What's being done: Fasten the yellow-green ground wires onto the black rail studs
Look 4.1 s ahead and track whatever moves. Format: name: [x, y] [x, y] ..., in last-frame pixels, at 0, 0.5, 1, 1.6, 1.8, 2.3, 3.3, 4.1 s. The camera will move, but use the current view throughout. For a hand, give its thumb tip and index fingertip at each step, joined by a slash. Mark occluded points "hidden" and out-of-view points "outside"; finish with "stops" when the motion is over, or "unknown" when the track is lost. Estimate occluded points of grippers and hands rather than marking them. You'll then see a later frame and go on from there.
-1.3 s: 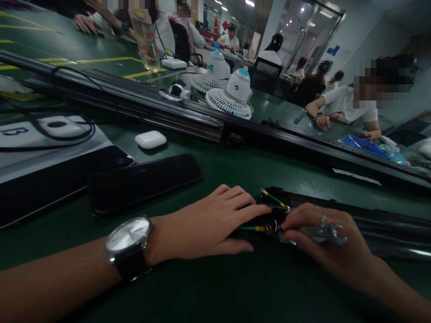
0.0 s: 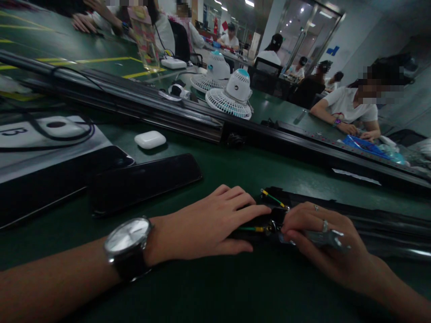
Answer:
silver open-end wrench: [317, 237] [322, 233] [313, 237] [317, 235] [313, 234] [325, 238] [314, 256] [337, 186]
left hand: [251, 251]/[273, 214] [251, 251]/[273, 214] [251, 251]/[274, 215] [252, 252]/[274, 215] [253, 252]/[274, 215] [253, 253]/[273, 215] [252, 252]/[274, 216] [254, 261]/[273, 233]
right hand: [292, 236]/[287, 239] [292, 233]/[289, 236] [286, 234]/[283, 235] [291, 237]/[288, 238] [289, 234]/[285, 235] [298, 241]/[293, 241] [298, 251]/[284, 256] [322, 186]/[319, 192]

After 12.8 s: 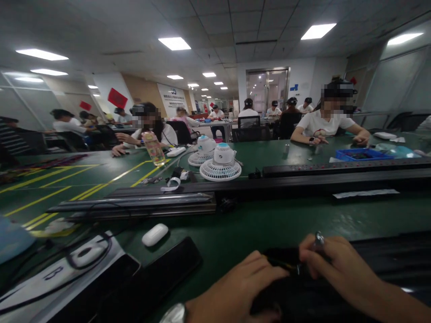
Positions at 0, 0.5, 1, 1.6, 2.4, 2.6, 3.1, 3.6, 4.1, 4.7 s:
left hand: outside/[296, 284] outside/[294, 279] outside/[296, 280] outside/[295, 282] outside/[295, 281] [269, 305]/[297, 280] [282, 321]/[295, 280] [279, 321]/[295, 281] outside/[285, 316] outside/[296, 304]
right hand: [300, 251]/[306, 270] [302, 249]/[304, 264] [299, 261]/[303, 268] [296, 264]/[303, 272] [300, 252]/[300, 268] [303, 248]/[304, 266] [300, 253]/[303, 266] [297, 258]/[299, 267] [300, 259]/[301, 269] [304, 248]/[306, 263]

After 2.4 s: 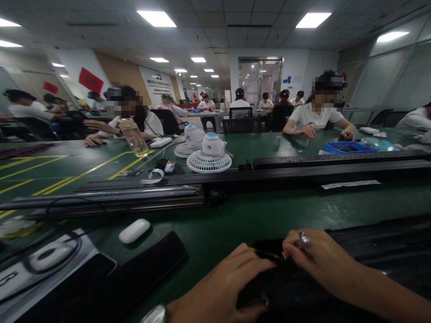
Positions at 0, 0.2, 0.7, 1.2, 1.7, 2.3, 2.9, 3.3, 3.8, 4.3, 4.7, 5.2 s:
silver open-end wrench: [299, 245] [303, 239] [302, 241] [298, 243] [299, 244] [303, 234] [301, 242] [300, 244] [304, 239] [303, 245] [305, 241] [305, 238]
left hand: [261, 316]/[280, 273] [254, 299]/[282, 273] [266, 314]/[281, 272] [263, 314]/[280, 273] outside/[269, 308] outside/[281, 296] [266, 308]/[274, 311] [268, 308]/[275, 306] [269, 316]/[273, 301] [271, 317]/[270, 308] [262, 308]/[276, 313] [269, 310]/[275, 303]
right hand: [287, 244]/[286, 260] [289, 240]/[290, 257] [287, 245]/[289, 257] [283, 249]/[285, 258] [286, 250]/[287, 260] [291, 240]/[292, 255] [286, 247]/[288, 255] [286, 250]/[288, 259] [293, 239]/[293, 253] [291, 247]/[290, 258] [295, 243]/[292, 256] [292, 239]/[291, 251]

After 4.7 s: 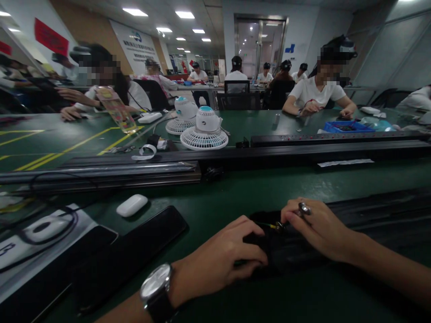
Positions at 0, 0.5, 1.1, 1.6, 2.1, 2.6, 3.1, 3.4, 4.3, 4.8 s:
silver open-end wrench: [298, 213] [298, 210] [304, 218] [299, 205] [296, 215] [302, 208] [298, 213] [297, 214] [298, 213] [301, 227]
left hand: [256, 267]/[268, 271] [261, 268]/[267, 263] [260, 266]/[266, 264] [259, 265]/[266, 263] [261, 269]/[266, 262] [260, 268]/[271, 263] [260, 266]/[266, 266] [260, 269]/[271, 262] [262, 271]/[267, 263] [260, 267]/[268, 268]
right hand: [288, 214]/[284, 226] [285, 211]/[284, 221] [292, 223]/[285, 227] [284, 214]/[285, 215] [282, 225]/[284, 224] [288, 218]/[287, 222] [285, 223]/[284, 223] [284, 223]/[282, 224] [288, 221]/[283, 224] [294, 224]/[282, 231]

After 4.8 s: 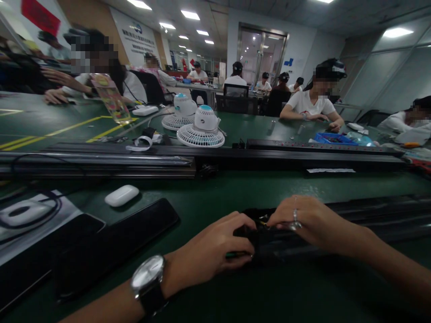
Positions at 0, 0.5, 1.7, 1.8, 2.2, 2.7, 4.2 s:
silver open-end wrench: [288, 224] [286, 209] [283, 211] [287, 219] [286, 209] stops
right hand: [282, 221]/[271, 228] [278, 215]/[273, 218] [277, 217]/[272, 222] [279, 221]/[271, 225] [278, 216]/[275, 218] [276, 219]/[273, 223] [280, 219]/[277, 219]

